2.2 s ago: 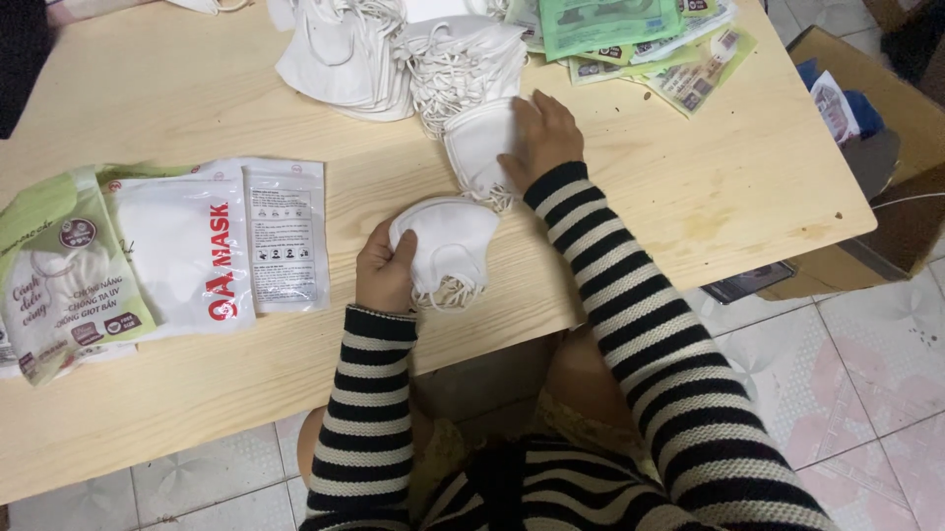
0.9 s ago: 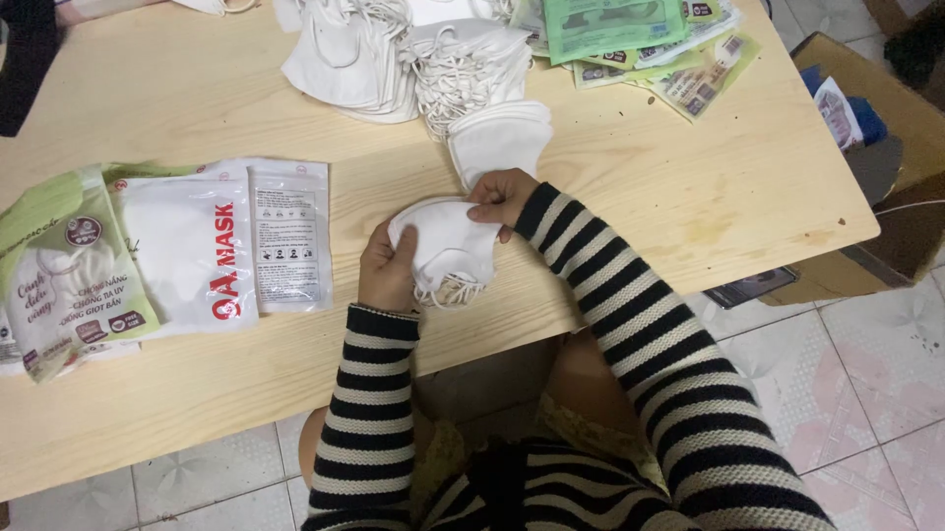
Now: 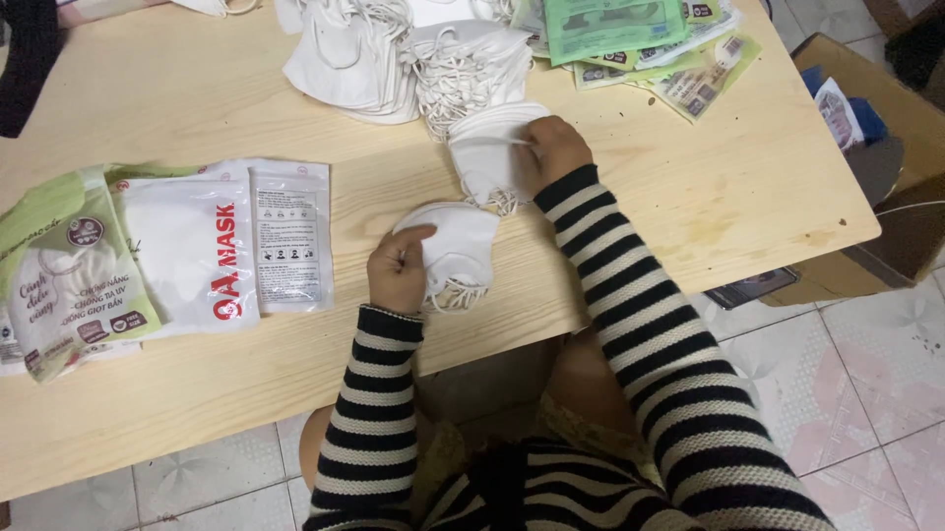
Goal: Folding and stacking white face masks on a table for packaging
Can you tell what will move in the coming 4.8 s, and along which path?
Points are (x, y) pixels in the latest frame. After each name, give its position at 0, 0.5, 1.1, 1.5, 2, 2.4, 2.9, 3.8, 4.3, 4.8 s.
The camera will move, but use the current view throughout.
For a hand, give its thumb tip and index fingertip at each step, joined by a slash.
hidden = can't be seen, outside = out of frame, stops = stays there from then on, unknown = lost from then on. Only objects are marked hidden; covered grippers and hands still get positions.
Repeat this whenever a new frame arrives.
white face mask: (487, 156) (461, 240) (459, 248) (454, 247) hidden hidden hidden hidden hidden hidden
white face mask: hidden (497, 145) (497, 145) (492, 153) (469, 227) (462, 237) (480, 204) (449, 240) (449, 241) hidden
white face mask: hidden hidden hidden hidden (496, 139) (496, 139) (496, 139) (496, 139) (486, 152) (456, 233)
left hand: (416, 241)/(433, 228) (415, 218)/(424, 225) (417, 229)/(425, 227) (408, 229)/(416, 228) (400, 227)/(414, 228) (404, 217)/(423, 225) (408, 226)/(422, 231) (415, 229)/(409, 221) (407, 225)/(419, 219) (401, 220)/(415, 213)
right hand: (521, 145)/(522, 135) (476, 208)/(478, 196) (507, 170)/(516, 134) (514, 143)/(511, 132) (484, 186)/(486, 169) (476, 198)/(478, 183) (497, 169)/(500, 155) (514, 161)/(520, 121) (525, 134)/(526, 129) (483, 199)/(483, 188)

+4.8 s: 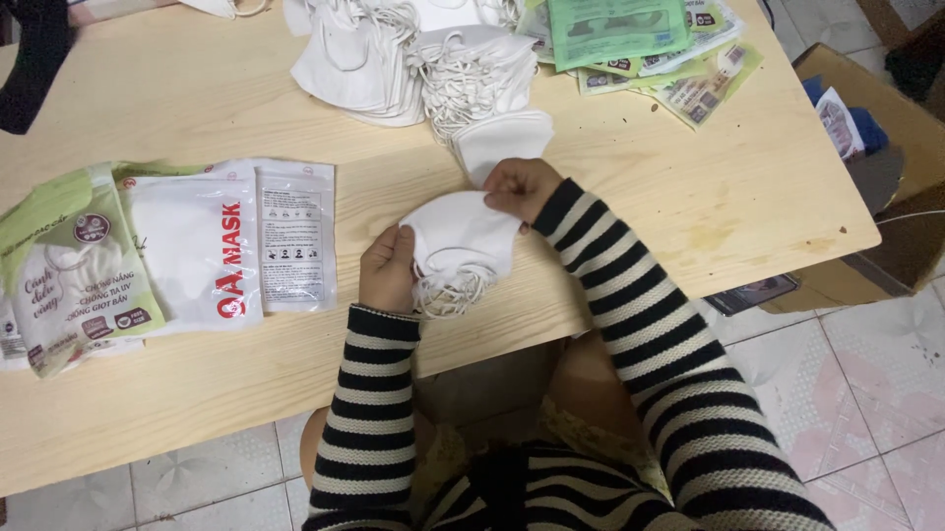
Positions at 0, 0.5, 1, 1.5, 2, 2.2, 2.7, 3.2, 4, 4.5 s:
white face mask: (502, 145) (502, 145) (494, 153) (476, 215) (457, 238) (459, 239) (458, 240) hidden hidden hidden
white face mask: hidden hidden hidden hidden (495, 146) (495, 146) (493, 152) (463, 232) stops
right hand: (488, 203)/(487, 192) (500, 167)/(505, 136) (519, 169)/(526, 160) (497, 189)/(495, 173) (473, 195)/(474, 187) (518, 150)/(521, 118) (527, 137)/(531, 128) (485, 201)/(485, 193) (521, 156)/(523, 105) (513, 151)/(516, 111)

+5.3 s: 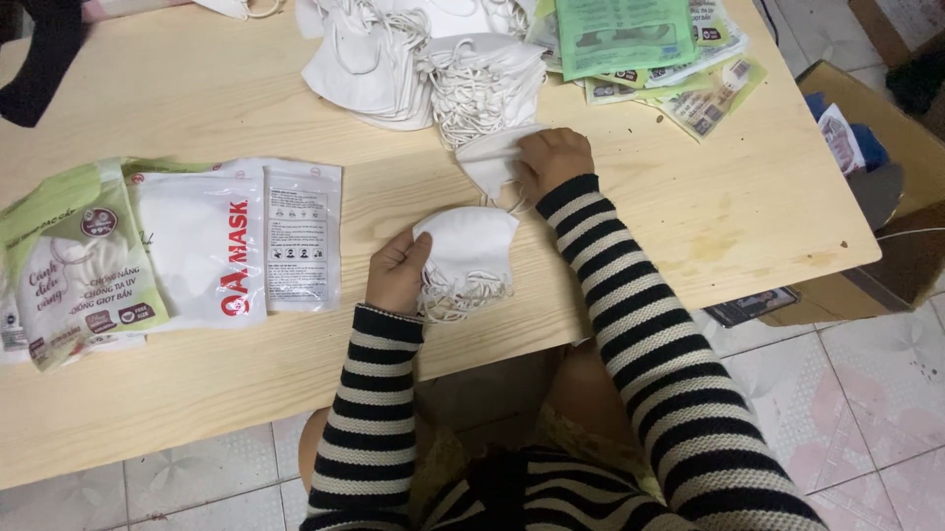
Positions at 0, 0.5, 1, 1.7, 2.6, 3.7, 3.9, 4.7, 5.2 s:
stack of white face masks: (464, 263) (460, 268) (465, 264) (465, 263) (463, 271) (454, 276) (454, 276) (459, 256) (383, 226)
white face mask: (493, 159) (506, 189) (469, 248) (468, 246) hidden hidden hidden hidden hidden
white face mask: hidden hidden (499, 154) (491, 160) (471, 244) (420, 204) (405, 233) hidden hidden
white face mask: hidden hidden hidden hidden (497, 155) (519, 131) (483, 233) (461, 235) (383, 222)
left hand: (427, 231)/(430, 220) (424, 231)/(431, 224) (428, 228)/(433, 222) (437, 242)/(418, 211) (433, 223)/(438, 236) (369, 229)/(379, 217) (368, 228)/(378, 220) (414, 230)/(416, 212) (347, 213)/(360, 205)
right hand: (521, 163)/(523, 147) (534, 154)/(529, 144) (480, 214)/(483, 214) (525, 159)/(526, 146) (486, 214)/(489, 210) (558, 124)/(561, 114) (500, 200)/(500, 193) (480, 206)/(475, 201) (459, 230)/(464, 182)

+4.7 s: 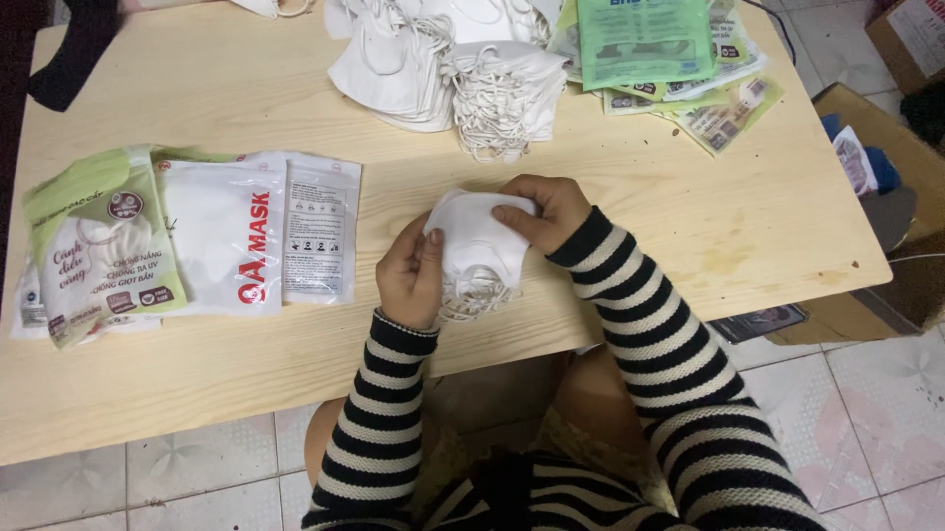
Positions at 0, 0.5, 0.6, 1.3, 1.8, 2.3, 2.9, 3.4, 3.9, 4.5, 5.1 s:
stack of white face masks: (477, 257) (405, 224) (414, 221) (460, 240) (478, 259) (459, 254) (497, 265) (473, 262) (467, 267) stops
small stack of white face masks: hidden (477, 267) (474, 268) (529, 181) (527, 179) (540, 184) stops
white face mask: (480, 236) (404, 220) (412, 219) (452, 243) (470, 262) hidden hidden hidden hidden hidden hidden
white face mask: hidden hidden hidden (529, 166) (526, 165) (489, 217) (468, 260) (469, 255) (467, 259) hidden hidden
white face mask: hidden hidden hidden hidden hidden (540, 176) (540, 176) (540, 176) (538, 180) (484, 257) (470, 259)
left hand: (433, 229)/(436, 212) (369, 210)/(381, 203) (366, 210)/(391, 186) (407, 225)/(410, 215) (428, 235)/(434, 223) (409, 228)/(415, 215) (456, 231)/(463, 226) (434, 233)/(442, 226) stops
right hand: (498, 209)/(493, 204) (475, 232)/(482, 185) (460, 245)/(471, 188) (537, 181)/(551, 137) (540, 175)/(549, 145) (499, 188)/(499, 177) (452, 239)/(451, 221) (551, 187)/(567, 145) (554, 172)/(563, 160) (492, 230)/(494, 212) (543, 177)/(551, 157)

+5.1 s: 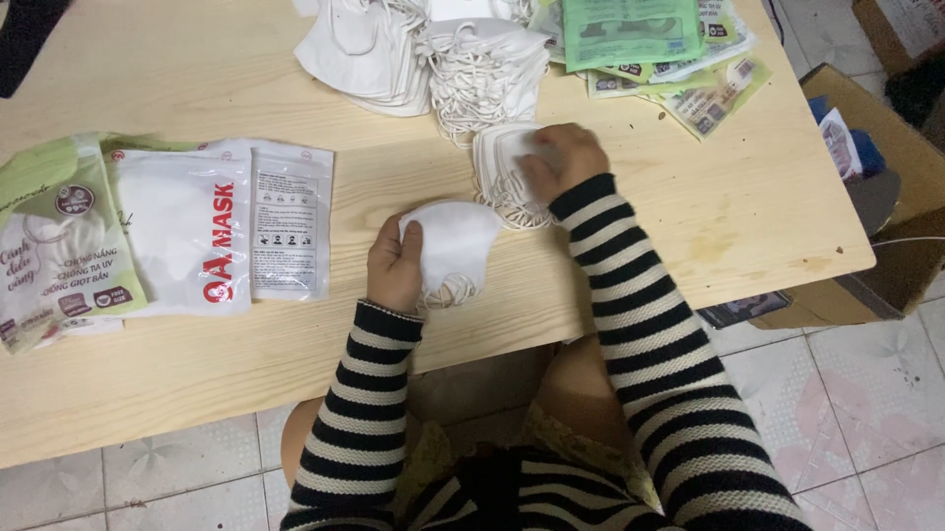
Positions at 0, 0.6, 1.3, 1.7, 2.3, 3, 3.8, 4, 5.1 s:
white face mask: (524, 162) (524, 162) (527, 160) (506, 209) (458, 245) (452, 242) hidden hidden hidden
white face mask: hidden hidden hidden hidden (538, 153) (525, 158) (474, 228) (460, 240) (455, 241)
right hand: (527, 157)/(534, 136) (534, 170)/(546, 128) (550, 144)/(554, 135) (515, 162)/(519, 151) (465, 201)/(468, 189) (543, 161)/(556, 132) (485, 184)/(485, 176) (466, 203)/(469, 196) (531, 167)/(543, 145)

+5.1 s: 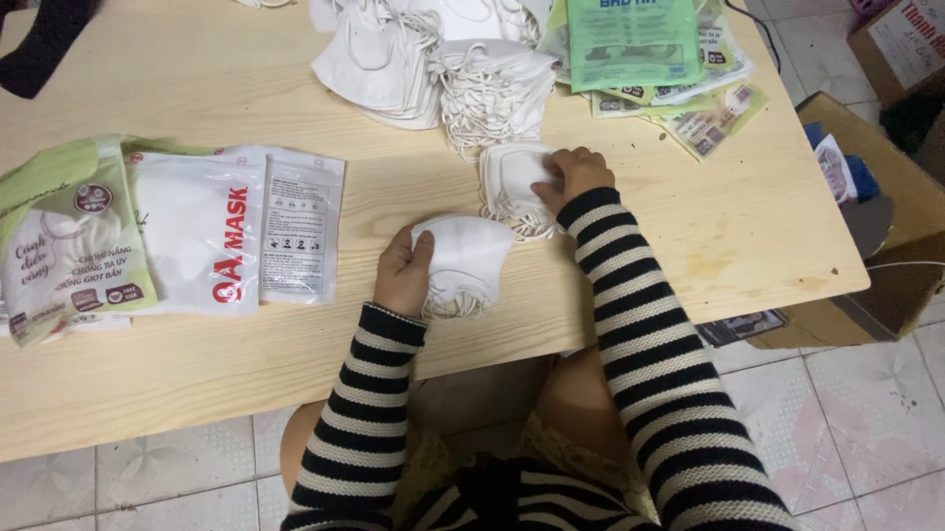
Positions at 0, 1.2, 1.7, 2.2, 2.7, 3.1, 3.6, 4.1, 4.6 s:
white face mask: (527, 177) (455, 249) (462, 251) (464, 253) hidden hidden hidden hidden hidden
white face mask: hidden (541, 176) (526, 175) (529, 184) (454, 254) (464, 244) (452, 248) hidden hidden
white face mask: hidden hidden hidden hidden (535, 175) (525, 168) (535, 176) (462, 250) (462, 246)
left hand: (426, 229)/(436, 216) (431, 225)/(435, 213) (428, 227)/(433, 214) (429, 224)/(432, 212) (436, 223)/(435, 212) (435, 222)/(435, 206) (420, 228)/(427, 204) (446, 219)/(443, 221) (433, 222)/(439, 218)
right hand: (538, 186)/(550, 165) (465, 240)/(467, 239) (536, 190)/(539, 175) (549, 176)/(546, 170) (469, 238)/(464, 233) (543, 182)/(542, 165) (559, 174)/(556, 169) (480, 235)/(477, 230) (552, 172)/(551, 154)

